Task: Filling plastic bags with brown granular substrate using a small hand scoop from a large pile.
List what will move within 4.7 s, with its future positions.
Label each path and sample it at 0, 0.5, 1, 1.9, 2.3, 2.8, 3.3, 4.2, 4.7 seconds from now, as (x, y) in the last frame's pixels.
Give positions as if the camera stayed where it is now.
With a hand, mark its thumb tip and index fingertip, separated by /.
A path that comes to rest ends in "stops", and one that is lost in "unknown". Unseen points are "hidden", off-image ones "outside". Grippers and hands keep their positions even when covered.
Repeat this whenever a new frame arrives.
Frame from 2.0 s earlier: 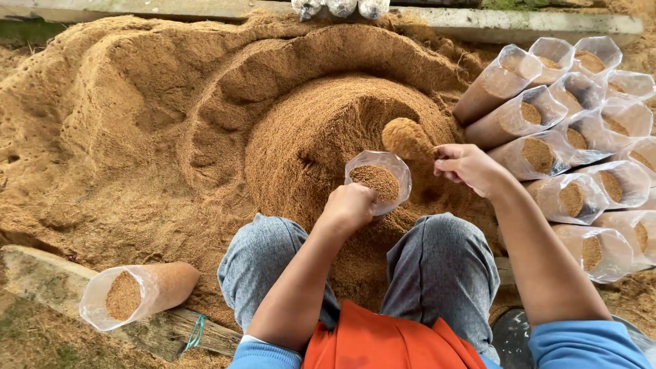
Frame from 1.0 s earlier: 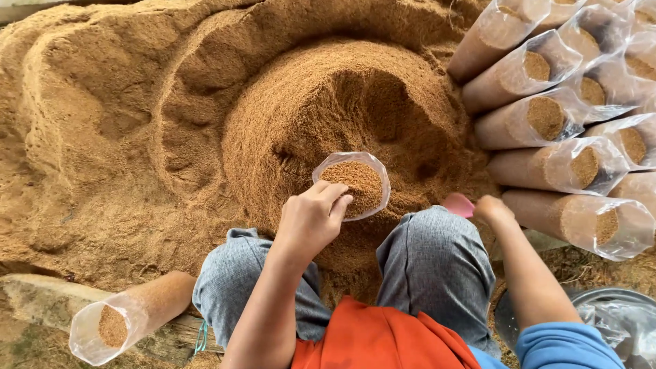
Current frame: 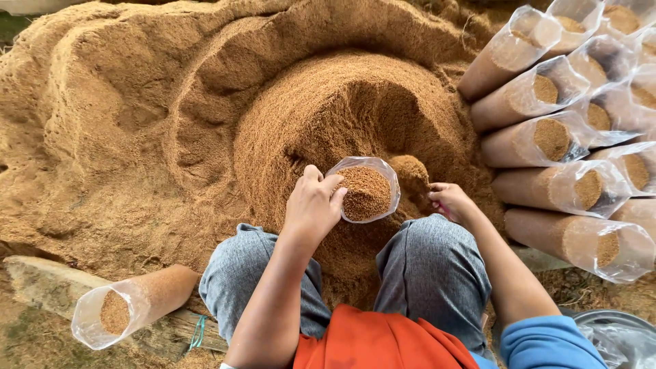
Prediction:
pink plastic hand scoop: (412, 176) (421, 133) (386, 159) (402, 200) (408, 180) (418, 138) (391, 168) (387, 148) (391, 148)
clear plastic bag of brown substrate: (363, 191) (372, 190) (373, 187) (359, 196) (363, 193) (371, 194) (377, 195) (379, 203) (377, 202)
left hand: (341, 188)/(339, 180) (344, 184)/(353, 171) (344, 183)/(349, 171) (332, 193)/(332, 184) (328, 191)/(336, 182) (338, 189)/(348, 176) (345, 187)/(354, 169) (340, 201)/(334, 159) (343, 199)/(334, 160)
right hand: (430, 195)/(428, 187) (453, 166)/(447, 150) (424, 174)/(415, 161) (412, 215)/(413, 209) (423, 200)/(421, 194) (446, 167)/(443, 151) (426, 186)/(419, 171) (407, 181)/(410, 177) (410, 179)/(413, 175)

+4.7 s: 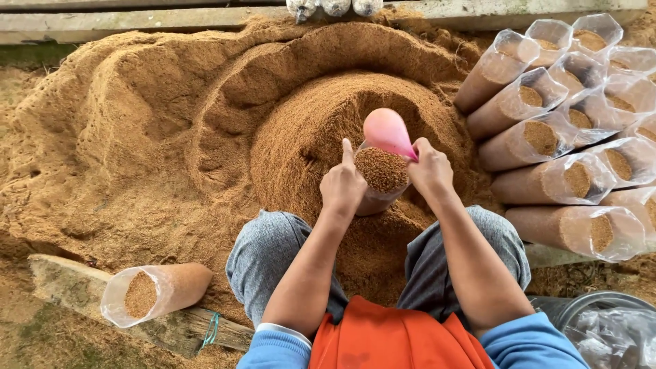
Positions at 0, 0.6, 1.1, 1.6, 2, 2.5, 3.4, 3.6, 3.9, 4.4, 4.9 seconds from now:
pink plastic hand scoop: (390, 134) (383, 137) (384, 130) (396, 127) (386, 173) (379, 178) (385, 169) (384, 170) (377, 173) (380, 186) (393, 178)
left hand: (353, 171)/(344, 141) (352, 175)/(343, 146) (350, 175)/(343, 144) (347, 173)/(342, 148) (355, 171)/(348, 148) (353, 169)/(350, 144) (353, 173)/(351, 147) (353, 174)/(352, 148) (351, 175)/(350, 147) (351, 173)/(351, 147) (404, 205)/(394, 196)
right hand: (407, 158)/(410, 157) (402, 162)/(404, 161) (402, 160)/(403, 157) (407, 156)/(410, 141) (409, 185)/(405, 182) (400, 184)/(394, 178) (406, 181)/(401, 177) (406, 179)/(399, 175) (396, 182)/(391, 178) (401, 188)/(396, 182) (419, 176)/(405, 172)

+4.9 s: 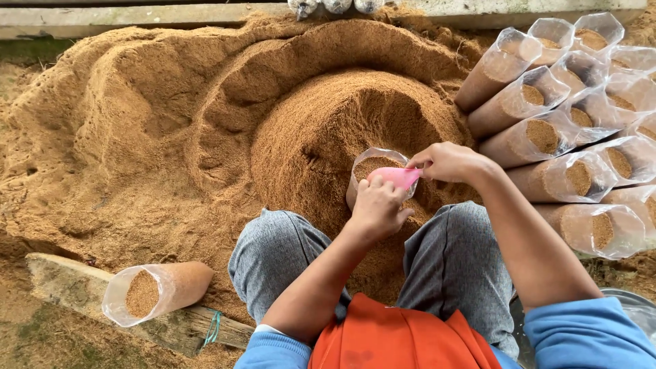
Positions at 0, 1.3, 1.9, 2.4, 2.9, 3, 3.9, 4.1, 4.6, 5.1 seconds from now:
pink plastic hand scoop: (397, 177) (396, 181) (391, 179) (380, 179) (380, 183) (379, 187) (389, 189) (388, 186) (381, 185) (379, 178)
left hand: (407, 205)/(397, 196) (364, 171)/(350, 161) (359, 171)/(351, 161) (359, 172)/(353, 162) stops
right hand: (422, 175)/(409, 172) (414, 209)/(411, 196) (407, 199)/(409, 199) (400, 190)/(395, 194) (401, 192)/(391, 184) (400, 194)/(391, 185) (414, 194)/(405, 186) (411, 192)/(404, 184) (403, 189)/(395, 185) (402, 181)/(396, 187)

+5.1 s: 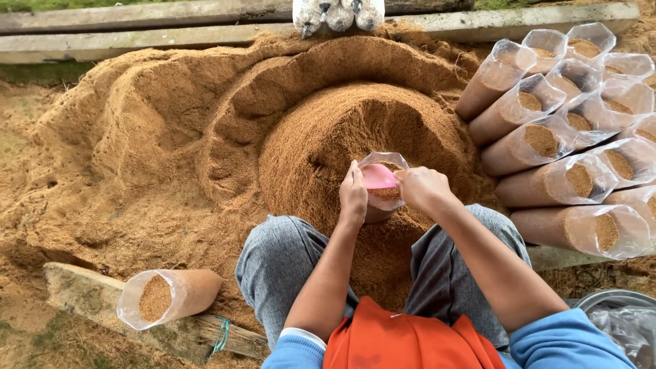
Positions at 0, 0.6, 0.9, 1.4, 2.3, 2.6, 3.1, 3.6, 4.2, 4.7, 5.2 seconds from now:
pink plastic hand scoop: (380, 177) (385, 176) (390, 174) (386, 180) (383, 193) (381, 189) (379, 185) (379, 181) (386, 173) (389, 176) (393, 177)
right hand: (402, 179)/(397, 186) (406, 181)/(402, 185) (413, 181)/(405, 182) (406, 188)/(402, 187) (406, 197)/(397, 190) (405, 191)/(396, 185) (401, 188)/(394, 184) (398, 183)/(394, 190) (407, 179)/(400, 181) (410, 186)/(404, 188) (418, 186)/(414, 187)

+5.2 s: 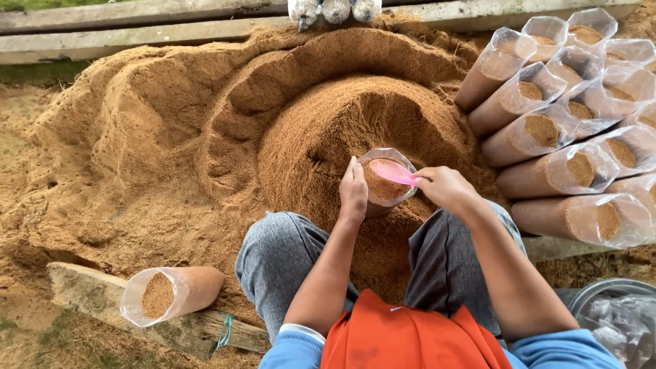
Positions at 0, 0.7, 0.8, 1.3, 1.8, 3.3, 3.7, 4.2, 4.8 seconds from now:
pink plastic hand scoop: (394, 172) (385, 132) (380, 136) (384, 180) (386, 185) (381, 189) (376, 193) (381, 186) (382, 181)
left hand: (357, 165)/(356, 159) (382, 172)/(372, 149) (373, 170)/(367, 146) (362, 206)/(375, 195) (365, 209)/(376, 197) (345, 203)/(363, 200) (338, 203)/(359, 197) (351, 203)/(366, 199) (358, 199)/(371, 194)
right hand: (420, 181)/(415, 181) (380, 160)/(378, 157) (395, 158)/(393, 153) (410, 171)/(411, 159) (410, 172)/(409, 160) (408, 172)/(406, 162) stops

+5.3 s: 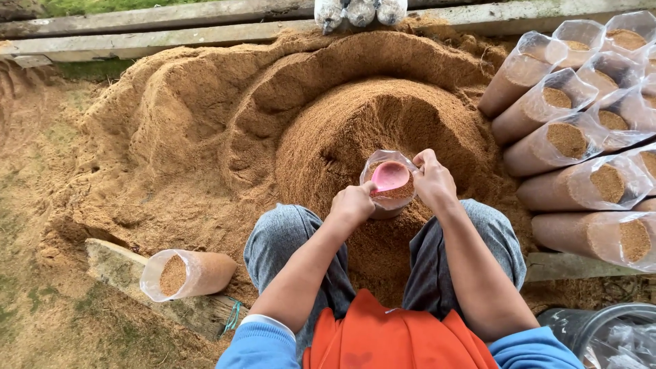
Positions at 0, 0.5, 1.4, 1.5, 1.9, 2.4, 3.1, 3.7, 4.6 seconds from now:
pink plastic hand scoop: (387, 177) (378, 182) (391, 194) (388, 194) (391, 188) (377, 184) (390, 180) (383, 179) (378, 179)
left hand: (368, 197)/(380, 191) (355, 210)/(367, 202) (357, 213)/(375, 205) (357, 212)/(375, 204) (361, 208)/(376, 202) (357, 204)/(370, 197) (370, 202)/(380, 195) (366, 199)/(375, 192) (362, 204)/(373, 196)

